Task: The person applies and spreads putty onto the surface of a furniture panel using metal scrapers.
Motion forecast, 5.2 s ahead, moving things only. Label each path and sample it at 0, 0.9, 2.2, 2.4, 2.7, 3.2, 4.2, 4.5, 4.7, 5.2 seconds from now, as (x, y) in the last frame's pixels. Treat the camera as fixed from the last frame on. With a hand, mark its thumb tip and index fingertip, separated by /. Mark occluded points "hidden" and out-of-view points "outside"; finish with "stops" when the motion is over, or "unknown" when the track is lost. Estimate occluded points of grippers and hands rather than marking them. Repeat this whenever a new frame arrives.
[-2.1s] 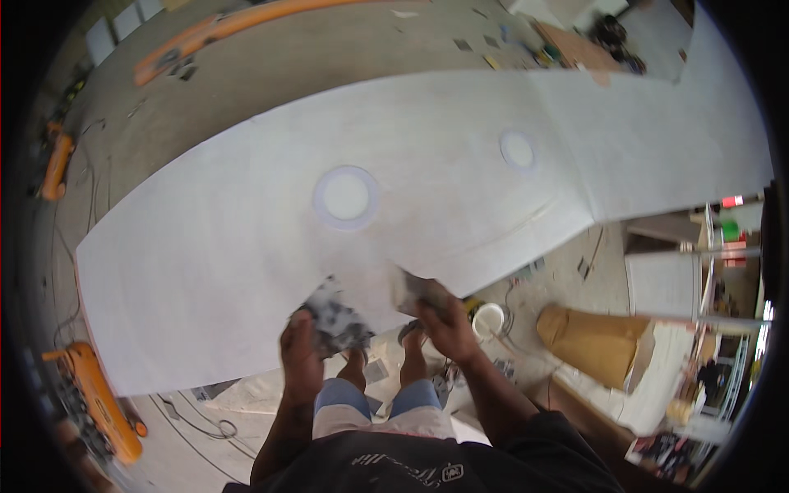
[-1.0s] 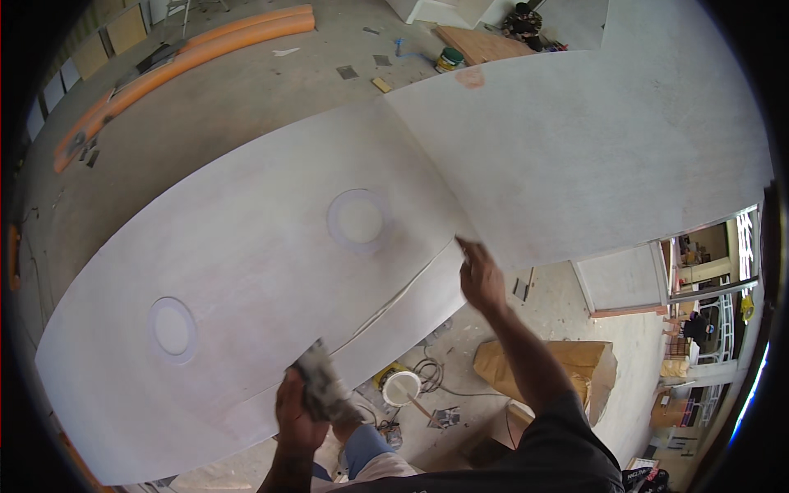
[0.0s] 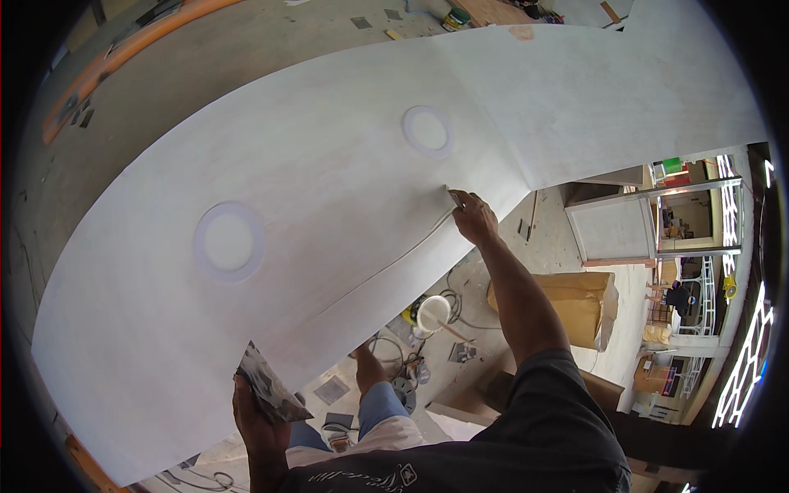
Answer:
putty-smeared metal scraper: (269, 386) (191, 429) (394, 313) (352, 351) (276, 402) (238, 423) (191, 465) (195, 464) (205, 464) (242, 401)
dark metal scraper: (455, 198) (246, 367) (472, 224) (530, 179) (521, 172) (487, 207) (411, 295) (321, 389) (411, 307) (339, 428)
left hand: (234, 379)/(257, 358) (166, 432)/(175, 413) (354, 301)/(378, 273) (321, 342)/(337, 315) (265, 392)/(269, 378) (209, 409)/(226, 403) (173, 459)/(175, 447) (176, 457)/(182, 447) (181, 456)/(190, 447) (208, 414)/(220, 390)
right hand: (460, 209)/(455, 192) (255, 379)/(253, 360) (490, 243)/(475, 220) (533, 190)/(526, 174) (526, 185)/(519, 166) (497, 215)/(495, 202) (418, 312)/(412, 295) (355, 392)/(340, 377) (417, 325)/(409, 302) (341, 439)/(335, 419)

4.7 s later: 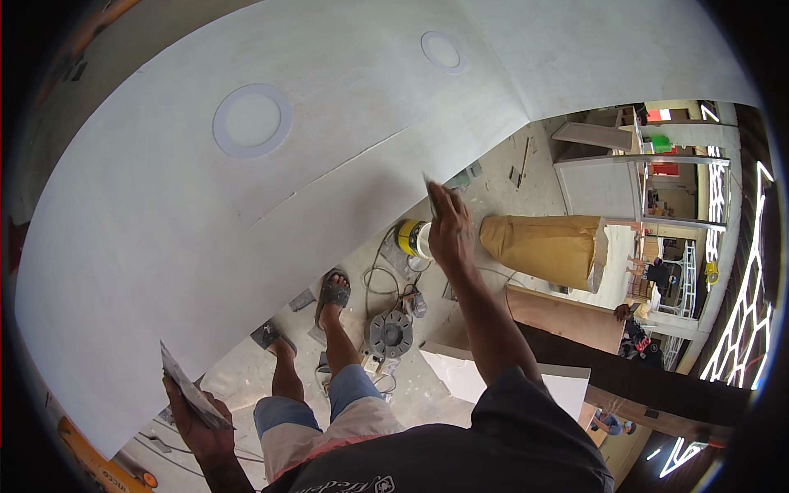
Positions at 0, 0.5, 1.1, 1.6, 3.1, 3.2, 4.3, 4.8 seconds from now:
putty-smeared metal scraper: (194, 392) (247, 288) (334, 292) (330, 322) (226, 364) (222, 361) (353, 233) (335, 208)
dark metal scraper: (432, 194) (357, 325) (371, 300) (450, 159) (265, 295) (261, 299) (504, 140) (437, 172)
left hand: (165, 384)/(176, 369) (203, 306)/(221, 278) (312, 301)/(307, 295) (315, 320)/(315, 323) (200, 371)/(213, 365) (198, 371)/(209, 360) (318, 218)/(341, 203) (298, 190)/(319, 174)
right hand: (437, 214)/(430, 187) (359, 340)/(353, 314) (373, 306)/(362, 292) (448, 177)/(448, 154) (274, 316)/(263, 290) (273, 320)/(261, 292) (508, 148)/(500, 135) (443, 180)/(430, 171)

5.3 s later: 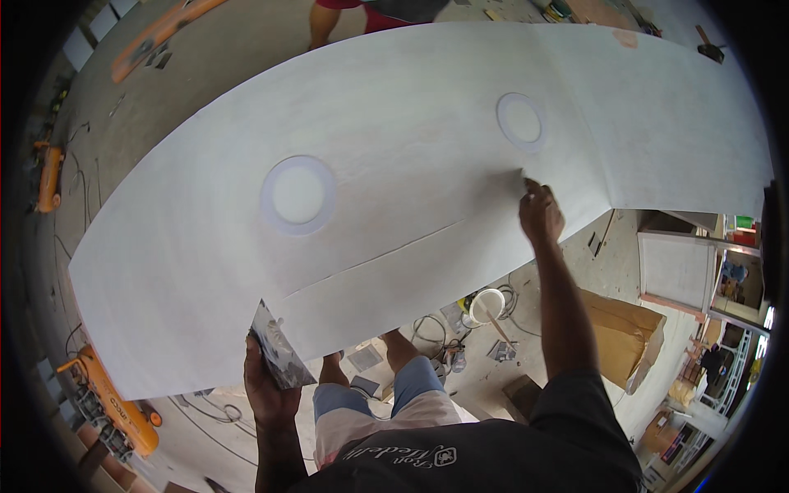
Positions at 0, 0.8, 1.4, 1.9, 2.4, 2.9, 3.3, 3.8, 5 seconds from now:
putty-smeared metal scraper: (280, 350) (199, 389) (188, 390) (188, 395) (221, 347) (243, 343) (220, 369) (264, 431) (301, 403)
dark metal scraper: (528, 184) (297, 344) (221, 323) (208, 351) (263, 359) (267, 319) (235, 427) (223, 321) (453, 229)
left hand: (247, 340)/(268, 314) (176, 386)/(187, 368) (167, 391)/(177, 373) (163, 396)/(175, 384) (192, 363)/(207, 345) (209, 346)/(225, 313) (201, 374)/(205, 356) (250, 436)/(250, 417) (287, 418)/(283, 395)
right hand: (529, 197)/(527, 181) (303, 359)/(292, 338) (237, 328)/(214, 325) (212, 355)/(206, 350) (265, 362)/(229, 335) (287, 353)/(265, 293) (246, 433)/(209, 412) (241, 317)/(218, 322) (471, 229)/(455, 245)

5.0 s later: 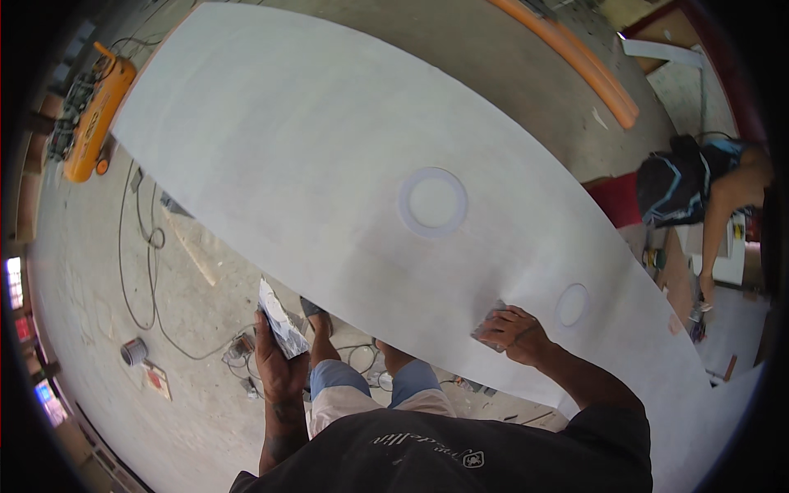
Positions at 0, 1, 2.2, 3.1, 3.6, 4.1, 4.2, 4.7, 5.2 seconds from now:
putty-smeared metal scraper: (281, 322) (464, 322) (335, 361) (292, 371) (271, 369) (297, 356) (300, 349) (292, 341) (285, 349)
dark metal scraper: (493, 327) (484, 340) (470, 264) (491, 241) (422, 306) (526, 153) (522, 155) (479, 267) (564, 198)
left hand: (253, 319)/(273, 301) (443, 327)/(436, 323) (311, 360)/(318, 375) (263, 368)/(272, 384) (239, 367)/(250, 382) (261, 351)/(269, 375) (261, 343)/(273, 366) (251, 328)/(259, 358) (246, 338)/(255, 361)
right hand: (503, 338)/(484, 336) (481, 341)/(479, 325) (484, 274)/(468, 258) (504, 254)/(488, 231) (432, 326)/(424, 293) (545, 161)/(525, 147) (540, 163)/(518, 149) (487, 284)/(471, 262) (575, 213)/(558, 193)

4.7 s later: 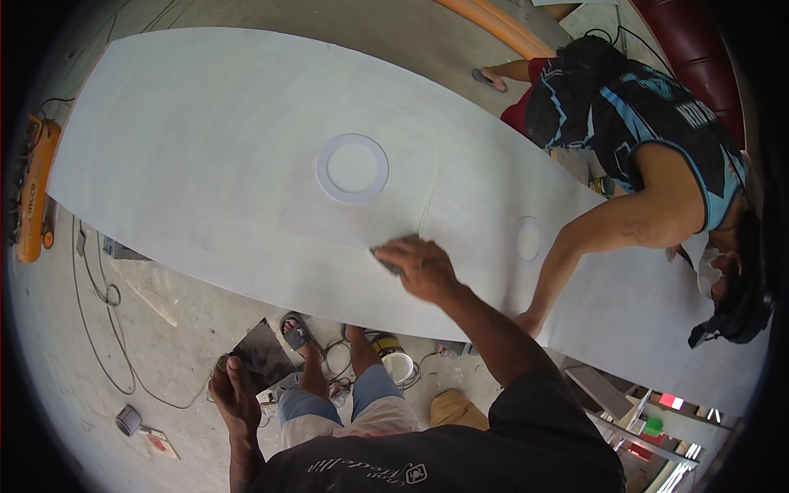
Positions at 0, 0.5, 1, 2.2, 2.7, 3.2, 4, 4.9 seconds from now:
putty-smeared metal scraper: (261, 357) (259, 365) (258, 354) (273, 350) (276, 346) (277, 346) (276, 348) (464, 234)
dark metal scraper: (392, 255) (456, 179) (420, 175) (443, 172) (458, 304) (493, 164) (463, 295) (481, 276)
left hand: (230, 358)/(242, 379) (228, 367)/(240, 383) (218, 359)/(240, 374) (238, 353)/(253, 373) (240, 345)/(251, 366) (240, 351)/(254, 371) (242, 347)/(250, 365) (437, 222)/(461, 227)
right hand: (403, 267)/(384, 253) (470, 189)/(450, 175) (434, 182)/(418, 169) (458, 179)/(440, 167) (469, 306)/(448, 300) (500, 172)/(495, 156) (474, 310)/(454, 301) (469, 289)/(474, 282)

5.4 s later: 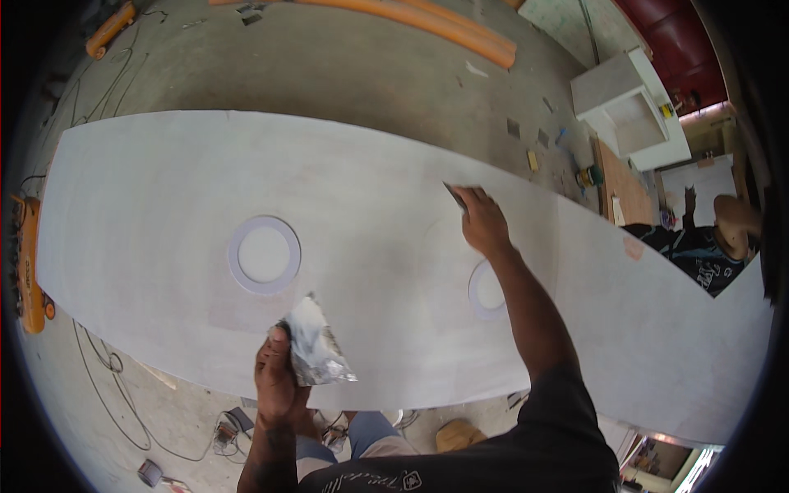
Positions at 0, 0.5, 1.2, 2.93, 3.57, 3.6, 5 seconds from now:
putty-smeared metal scraper: (313, 344) (272, 377) (277, 423) (193, 342) (187, 341) (188, 342) (177, 340)
dark metal scraper: (456, 196) (430, 305) (343, 442) (422, 326) (480, 286) (483, 288) (494, 228)
left hand: (279, 333)/(306, 315) (238, 364)/(264, 348) (245, 428)/(251, 436) (167, 327)/(164, 348) (157, 330)/(160, 353) (159, 330)/(162, 353) (146, 329)/(150, 354)
right hand: (469, 208)/(456, 188) (442, 319)/(421, 308) (354, 447)/(346, 436) (423, 344)/(423, 326) (475, 282)/(475, 280) (482, 281)/(480, 281) (492, 238)/(495, 230)

